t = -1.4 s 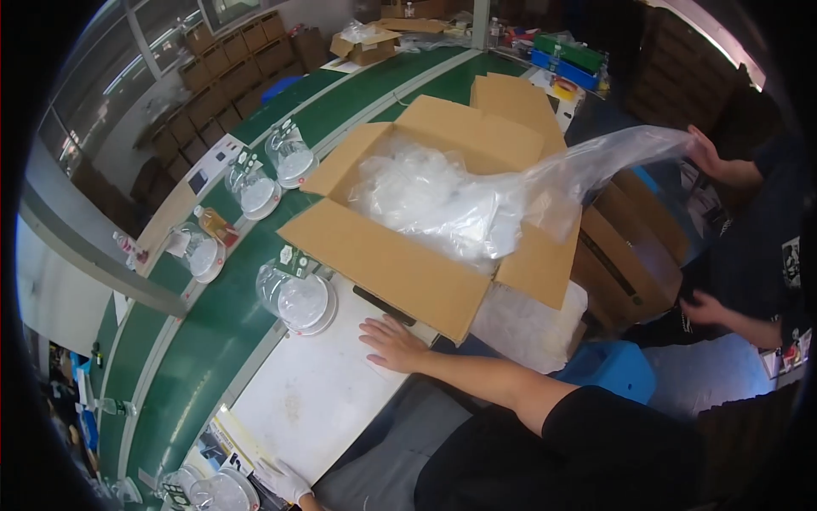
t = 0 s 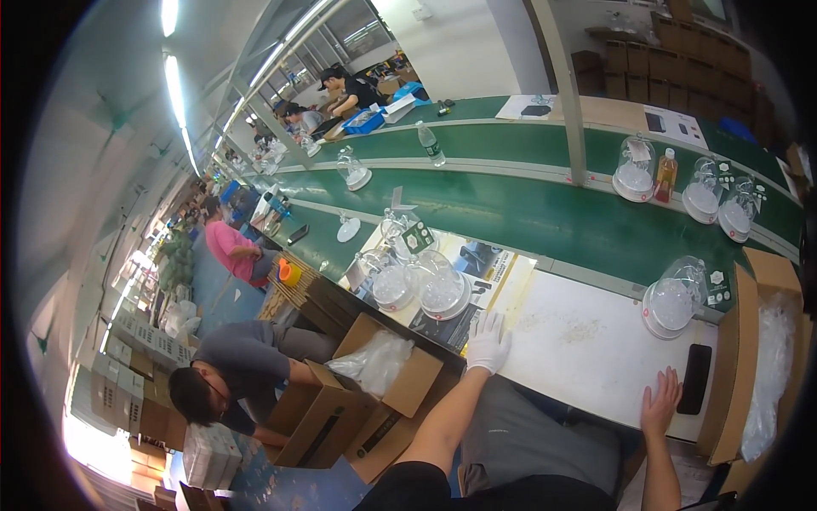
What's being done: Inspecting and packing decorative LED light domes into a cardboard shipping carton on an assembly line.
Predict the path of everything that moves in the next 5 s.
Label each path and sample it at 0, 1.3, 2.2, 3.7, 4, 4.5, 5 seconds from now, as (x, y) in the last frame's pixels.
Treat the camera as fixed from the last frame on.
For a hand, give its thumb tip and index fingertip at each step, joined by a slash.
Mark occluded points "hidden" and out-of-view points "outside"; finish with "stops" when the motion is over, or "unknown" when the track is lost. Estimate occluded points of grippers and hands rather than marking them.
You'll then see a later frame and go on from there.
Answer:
long open cardboard carton: (319, 416) (319, 416) (319, 416) (357, 408) (438, 358) (594, 363) (570, 386)
clear plastic liner bag: hidden hidden hidden hidden (403, 365) (612, 383) (523, 390)
left hand: (509, 332)/(499, 314) (425, 259)/(416, 250) (387, 359)/(376, 350) (249, 404)/(261, 399) (521, 386)/(526, 356) (721, 357)/(721, 356) (694, 286)/(703, 278)
right hand: (652, 391)/(664, 373) (650, 390)/(662, 373) (657, 383)/(667, 367) (406, 491)/(381, 420) (512, 482)/(532, 383) (681, 434)/(706, 362) (664, 432)/(707, 368)

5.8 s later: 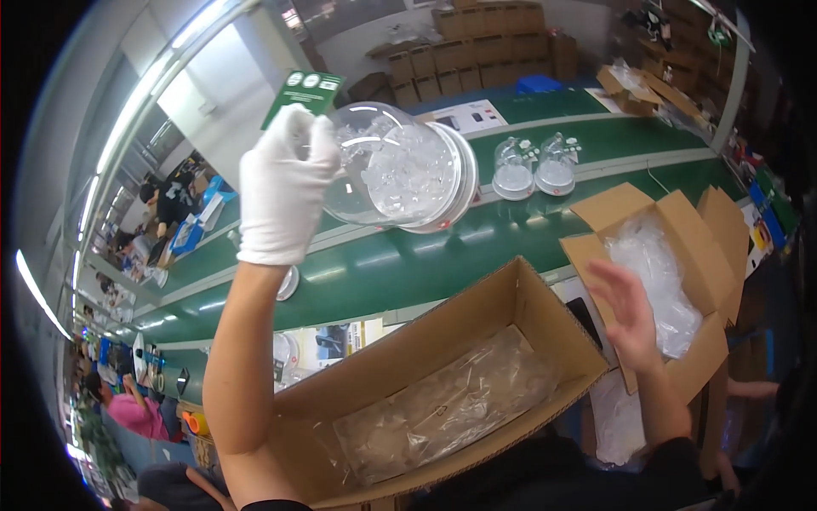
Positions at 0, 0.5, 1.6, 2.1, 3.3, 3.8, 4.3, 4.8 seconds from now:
clear LED dome with green tag: (396, 169) (339, 298) (346, 337) (356, 375) (351, 426) (344, 424) (361, 431) (368, 432)
clear plastic liner bag: (440, 406) (440, 406) (440, 406) (440, 406) (440, 406) (475, 403) (464, 409) (464, 405)
left hand: (324, 127)/(321, 139) (169, 285)/(167, 269) (188, 338)/(230, 223) (302, 395)/(248, 335) (311, 442)/(294, 432) (333, 425)/(323, 419) (350, 447)/(347, 439) (359, 444)/(355, 434)
right hand: (594, 345)/(596, 260) (431, 392)/(404, 297) (449, 366)/(403, 332) (432, 398)/(408, 353) (402, 438)/(391, 419) (447, 434)/(427, 429) (414, 411)/(393, 403) (445, 427)/(435, 417)

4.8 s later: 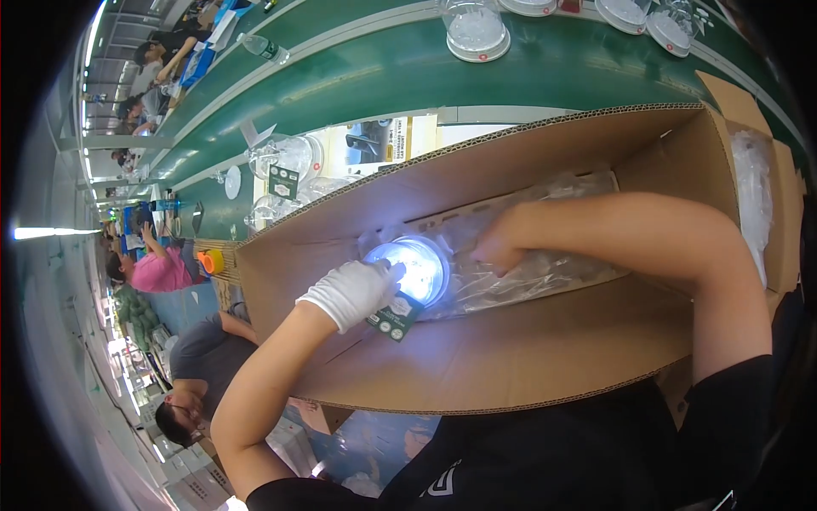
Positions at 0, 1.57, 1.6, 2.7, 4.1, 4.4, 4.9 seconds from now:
clear LED dome with green tag: (406, 275) (409, 253) (408, 250) (389, 319) stops
clear LED dome with green tag: (475, 27) (554, 31) (556, 30) (384, 190) (398, 131) (395, 136) (415, 142)
left hand: (392, 290)/(388, 274) (399, 279)/(401, 250) (393, 283)/(400, 256) (191, 229)/(192, 91) (289, 78)/outside (221, 24)/outside outside
right hand: (502, 278)/(489, 259) (550, 5)/outside (554, 2)/outside (158, 200)/(163, 134) (147, 116)/(166, 38) unknown

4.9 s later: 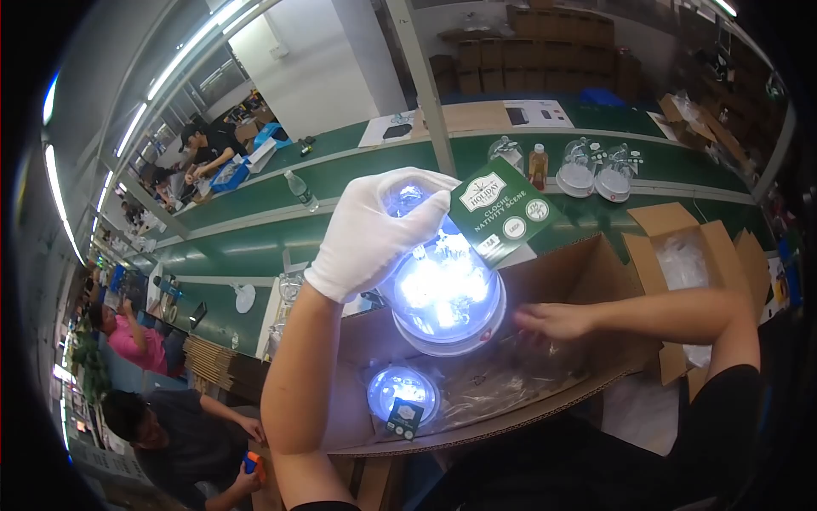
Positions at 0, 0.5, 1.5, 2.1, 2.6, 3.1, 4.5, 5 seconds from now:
clear LED dome with green tag: (440, 281) (437, 293) (474, 297) (491, 330) (486, 362) (488, 359) (480, 377) (474, 372)
clear plastic liner bag: (511, 381) (511, 381) (511, 381) hidden hidden hidden (524, 364) (521, 369)
left hand: (447, 201)/(448, 194) (421, 232)/(434, 204) (343, 183)/(422, 180) (477, 358)/(439, 305) (449, 327)/(430, 327) (455, 347)/(464, 327) (459, 382)/(440, 375) (462, 377)/(443, 369)
right hand: (514, 310)/(509, 314) (513, 260)/(469, 279) (543, 271)/(512, 288) (554, 290)/(527, 315) (553, 311)/(527, 335) (555, 315)/(529, 340) (509, 367)/(500, 348) (536, 354)/(538, 341)

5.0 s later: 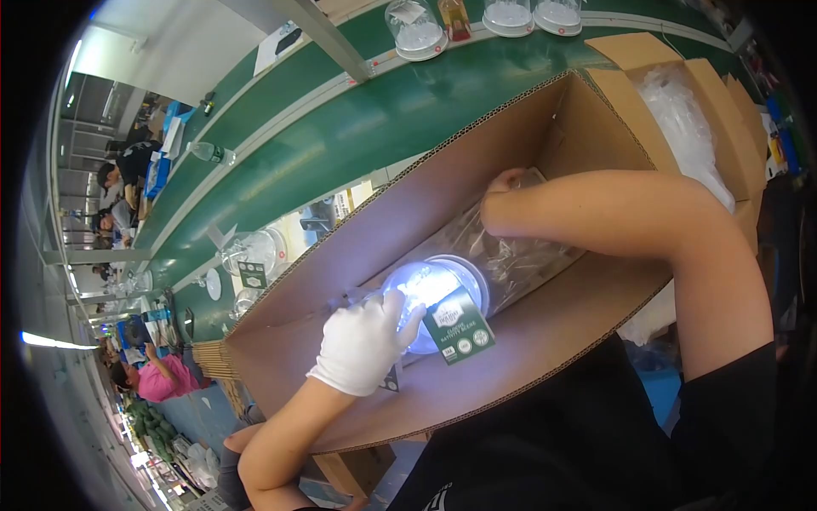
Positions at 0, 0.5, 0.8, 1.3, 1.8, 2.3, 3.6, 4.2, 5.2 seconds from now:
clear LED dome with green tag: (431, 300) (424, 285) (412, 288) (412, 292) (429, 309) (440, 288) (453, 292) (452, 296) (450, 286)
clear plastic liner bag: (504, 249) (507, 240) (515, 236) (514, 243) (512, 246) (517, 243) (516, 262) (509, 263) (517, 243)
left hand: (418, 311)/(390, 310) (391, 291)/(368, 291) (395, 284)/(368, 286) (408, 287)/(382, 287) (436, 302)/(411, 295) (452, 291)/(426, 285) (468, 337)/(464, 331) (473, 334)/(470, 332) (439, 292)/(431, 284)
right hand: (515, 233)/(513, 214) (522, 273)/(507, 260) (521, 281)/(512, 268) (566, 290)/(561, 289) (552, 296)/(548, 299) (554, 298)/(553, 303) (509, 241)/(499, 234) (468, 257)/(468, 255) (534, 229)/(514, 232)

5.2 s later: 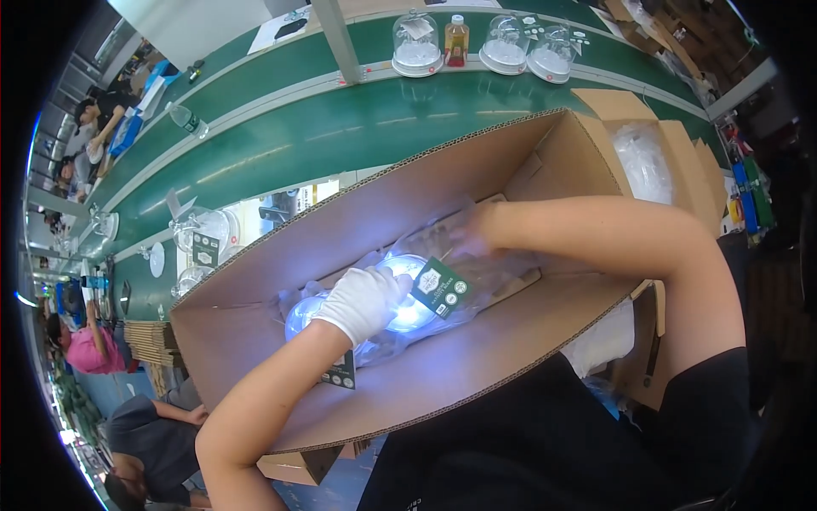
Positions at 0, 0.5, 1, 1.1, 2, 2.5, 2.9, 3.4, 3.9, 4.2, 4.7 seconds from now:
clear LED dome with green tag: (406, 293) (406, 298) (401, 309) (401, 309) (401, 309) (401, 309) (401, 309) (401, 309) (401, 309) hidden hidden
clear LED dome with green tag: hidden hidden (206, 285) (211, 282) (235, 264) (136, 216) (240, 100) (514, 148) (470, 177) (445, 173) (438, 240)
clear plastic liner bag: (472, 262) (478, 260) (479, 253) (480, 252) (482, 241) (489, 271) (489, 271) hidden hidden hidden hidden
left hand: (395, 296)/(388, 288) (410, 296)/(407, 270) (372, 334)/(398, 288) (268, 293)/(276, 254) (228, 253)/(222, 239) (83, 192)/(80, 184) unknown
right hand: (492, 250)/(470, 251) (512, 238)/(504, 237) unknown

